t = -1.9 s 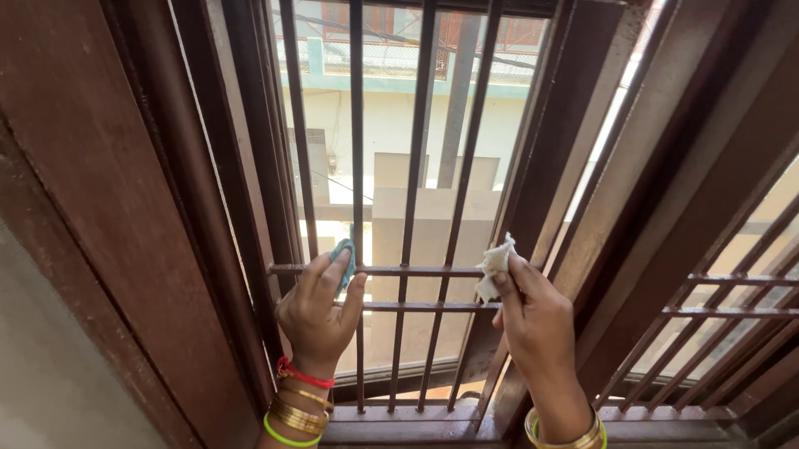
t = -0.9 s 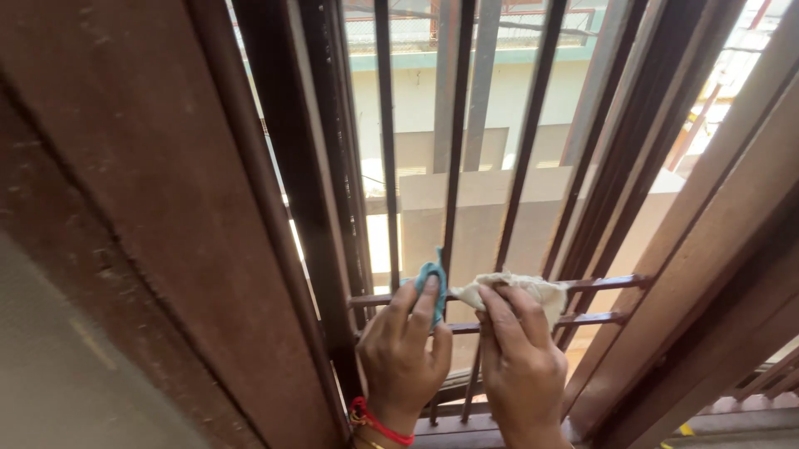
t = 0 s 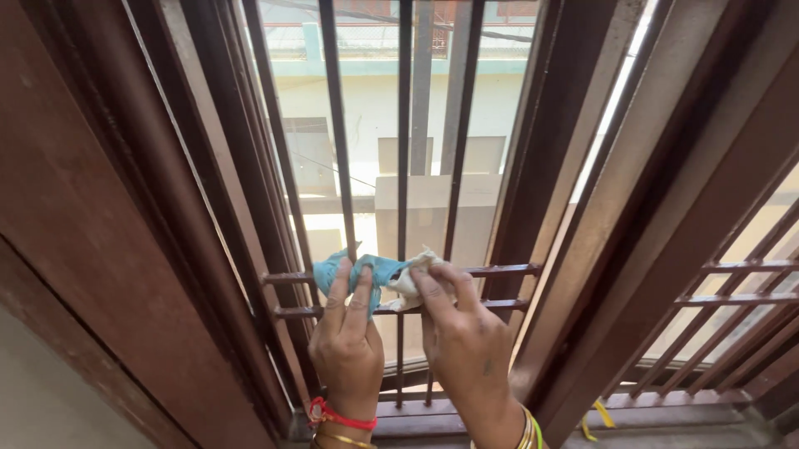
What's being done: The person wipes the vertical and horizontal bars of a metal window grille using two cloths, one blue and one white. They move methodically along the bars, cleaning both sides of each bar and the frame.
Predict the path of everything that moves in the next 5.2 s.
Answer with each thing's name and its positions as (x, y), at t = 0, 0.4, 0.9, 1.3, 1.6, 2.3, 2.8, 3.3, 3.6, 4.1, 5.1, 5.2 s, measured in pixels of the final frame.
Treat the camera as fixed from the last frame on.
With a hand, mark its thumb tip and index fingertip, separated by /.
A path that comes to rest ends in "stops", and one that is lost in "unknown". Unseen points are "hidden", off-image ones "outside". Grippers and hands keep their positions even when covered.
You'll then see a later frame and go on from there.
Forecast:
blue cloth: (356, 274) (407, 276) (453, 271) (402, 262) (359, 260) (300, 277) (378, 273) (491, 259) (505, 253) (491, 238) hidden hidden
white cloth: (413, 279) (500, 280) (508, 273) (471, 273) (400, 272) (336, 280) (384, 303) (498, 292) (510, 287) (505, 255) (563, 35) (563, 33)
left hand: (363, 305)/(367, 268) (464, 294)/(472, 270) (483, 276)/(469, 248) (420, 281)/(415, 267) (351, 293)/(341, 271) (309, 310)/(295, 275) (392, 302)/(376, 275) (495, 286)/(500, 257) (510, 282)/(506, 253) (483, 265)/(476, 240) (549, 78)/(540, 39) (547, 88)/(537, 47)
right hand: (425, 298)/(418, 267) (511, 292)/(511, 272) (512, 290)/(520, 258) (437, 289)/(438, 268) (373, 300)/(365, 272) (319, 302)/(310, 279) (400, 300)/(387, 281) (509, 285)/(510, 270) (520, 280)/(525, 262) (500, 259)/(512, 234) (552, 53)/(581, 40) (555, 55)/(583, 33)

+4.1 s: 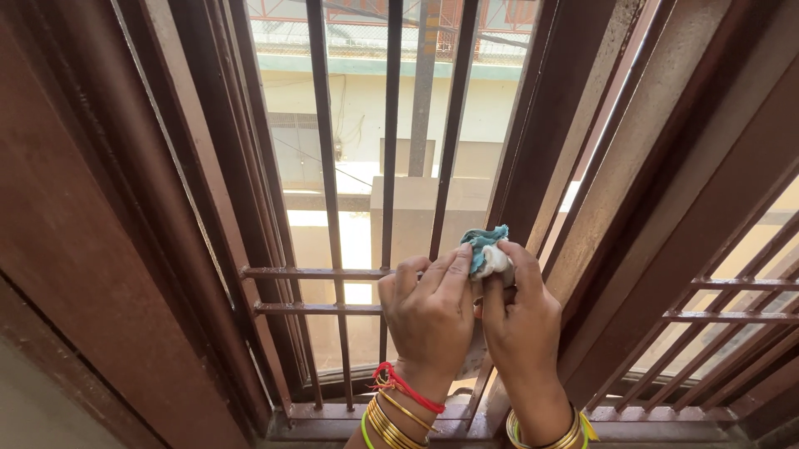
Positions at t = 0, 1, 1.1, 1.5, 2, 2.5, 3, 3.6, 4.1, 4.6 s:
blue cloth: (482, 244) hidden hidden hidden (484, 253) (476, 259) (480, 266) (469, 274) (469, 269) (467, 252)
white cloth: (496, 262) (565, 33) (565, 31) (528, 160) (498, 266) (491, 272) (486, 296) (488, 300) (487, 295) (471, 277)
left hand: (472, 271)/(466, 246) (548, 78)/(541, 36) (546, 89)/(537, 45) (495, 193)/(499, 164) (470, 291)/(475, 275) (470, 299)/(468, 278) (461, 308)/(462, 284) (470, 295)/(473, 271) (463, 281)/(465, 261) (465, 285)/(468, 253)
right hand: (490, 266)/(504, 241) (553, 52)/(584, 39) (557, 55)/(586, 32) (497, 194)/(528, 173) (493, 273)/(509, 268) (477, 290)/(493, 257) (493, 289)/(503, 264) (488, 296)/(495, 277) (490, 293)/(499, 280) (481, 277)/(484, 252)

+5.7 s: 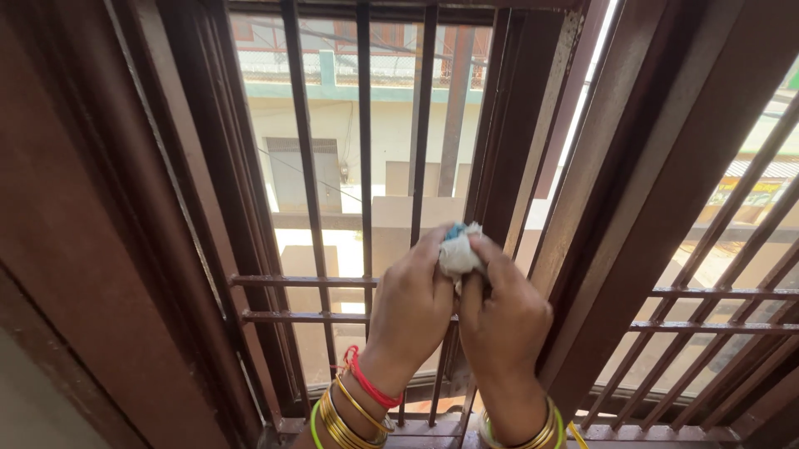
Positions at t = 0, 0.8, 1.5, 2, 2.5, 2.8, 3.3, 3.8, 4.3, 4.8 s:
blue cloth: (454, 232) (410, 217) (373, 204) (375, 271) (367, 268) (369, 282) (338, 289) (301, 271) (397, 277) (279, 281)
white cloth: (461, 253) (417, 24) (415, 217) (432, 279) (427, 282) (430, 283) (430, 284) (480, 285) (469, 288) (336, 282)
left hand: (449, 257)/(452, 220) (406, 57)/(407, 2) (409, 234)/(420, 205) (409, 298)/(405, 273) (405, 305)/(393, 280) (403, 305)/(378, 257) (352, 303)/(346, 283) (324, 284)/(309, 270) (417, 308)/(418, 283) (290, 308)/(286, 288)
right hand: (470, 256)/(475, 233) (435, 47)/(425, 12) (423, 222)/(417, 196) (427, 295)/(419, 267) (428, 296)/(424, 275) (426, 297)/(424, 275) (429, 300)/(426, 279) (487, 302)/(484, 271) (445, 307)/(440, 283) (315, 310)/(302, 281)

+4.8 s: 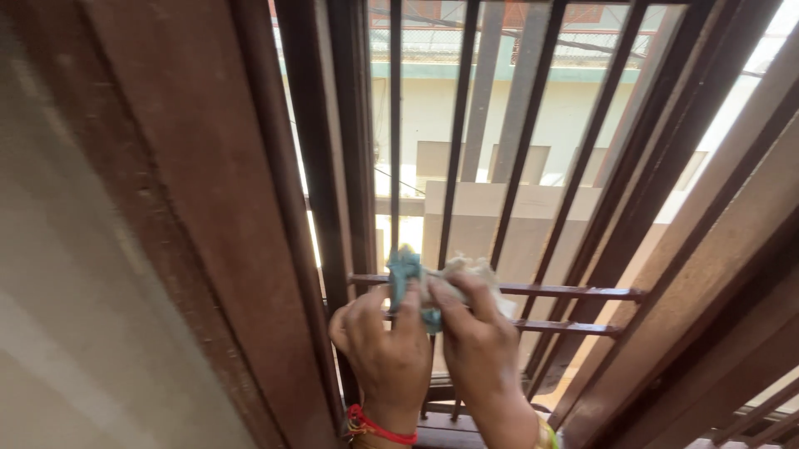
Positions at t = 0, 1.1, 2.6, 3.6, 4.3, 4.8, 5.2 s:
blue cloth: (406, 277) (464, 282) (547, 226) (540, 41) (539, 57) (545, 56) (539, 62)
white cloth: (468, 282) (539, 302) (601, 264) (600, 74) (534, 248) (563, 266) (616, 204)
left hand: (416, 305)/(415, 285) (492, 316)/(491, 289) (541, 256)/(551, 233) (575, 26)/(540, 35) (574, 31)/(545, 57) (581, 27)/(549, 49) (575, 32)/(542, 58)
right hand: (444, 308)/(434, 279) (498, 313)/(501, 296) (587, 267)/(590, 256) (602, 37)/(588, 44) (526, 256)/(546, 255) (570, 276)/(576, 270) (621, 210)/(641, 197)

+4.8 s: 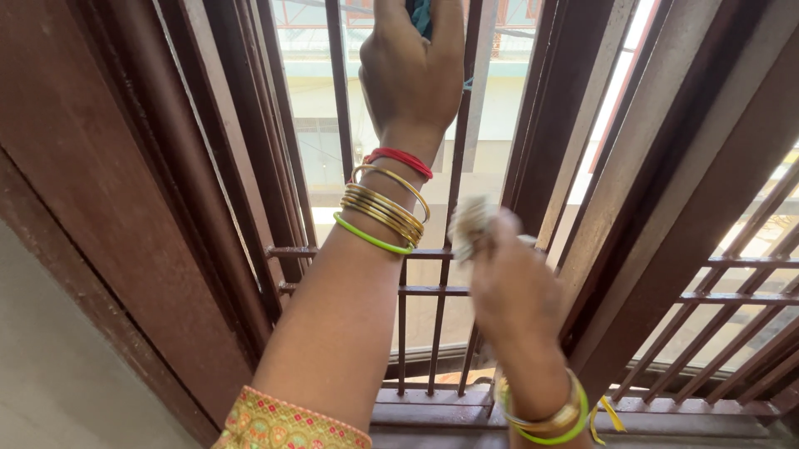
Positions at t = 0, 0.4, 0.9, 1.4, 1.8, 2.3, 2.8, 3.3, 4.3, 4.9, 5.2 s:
blue cloth: (422, 17) (421, 24) (423, 26) (422, 21) (426, 23) (443, 55) (437, 200) (425, 199) (418, 201) (427, 201) (428, 199)
white cloth: (476, 227) (515, 162) (521, 70) (512, 28) (509, 139) (502, 226) (501, 230) (504, 179) (489, 233) (492, 243) (493, 243)
left hand: outside/(430, 12) outside/(428, 22) outside/(426, 14) outside/(427, 16) outside/(430, 25) (444, 9)/(436, 30) (436, 175)/(431, 182) (437, 183)/(417, 182) (433, 198)/(411, 182) (443, 193)/(418, 179) (444, 185)/(421, 180)
right hand: (480, 235)/(490, 230) (517, 166)/(538, 154) (521, 72)/(537, 79) outside/(524, 17) (510, 144)/(518, 154) (503, 234)/(516, 240) (506, 237)/(516, 232) (496, 176)/(533, 165) (490, 235)/(505, 237) (494, 240)/(511, 235) (499, 245)/(512, 229)

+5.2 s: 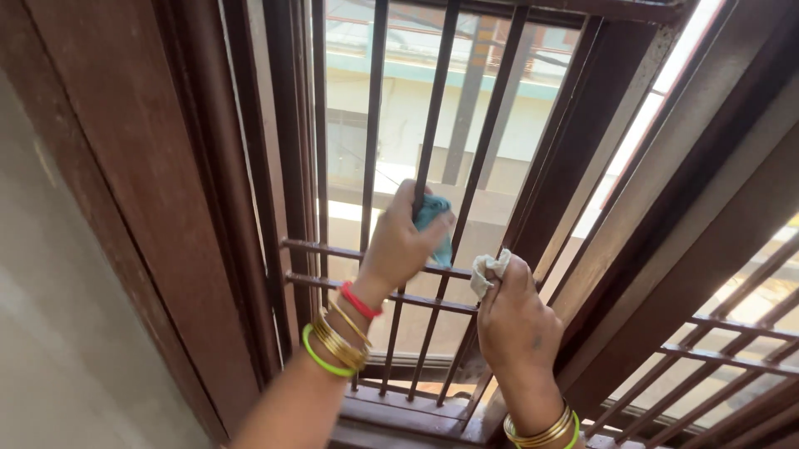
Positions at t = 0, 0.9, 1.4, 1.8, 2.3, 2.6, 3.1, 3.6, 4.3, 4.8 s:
blue cloth: (434, 222) (449, 144) (428, 220) (426, 220) (426, 216) (430, 216) (435, 222) (401, 186) (326, 14) (361, 134)
white cloth: (488, 272) (488, 276) (484, 276) (488, 247) (559, 58) (528, 153) (491, 262) (488, 266) (492, 268) (489, 274)
left hand: (451, 212)/(431, 203) (457, 138)/(444, 135) (439, 217)/(424, 205) (440, 219)/(423, 201) (439, 217)/(419, 197) (441, 218)/(421, 197) (439, 214)/(429, 209) (391, 210)/(394, 181) (314, 21)/outside (341, 80)/(337, 93)
right hand: (494, 274)/(509, 261) (491, 282)/(507, 268) (488, 285)/(505, 270) (488, 234)/(503, 255) (556, 55)/(583, 82) (512, 149)/(531, 180) (485, 262)/(510, 270) (484, 265)/(501, 265) (485, 263)/(506, 266) (481, 267)/(500, 273)

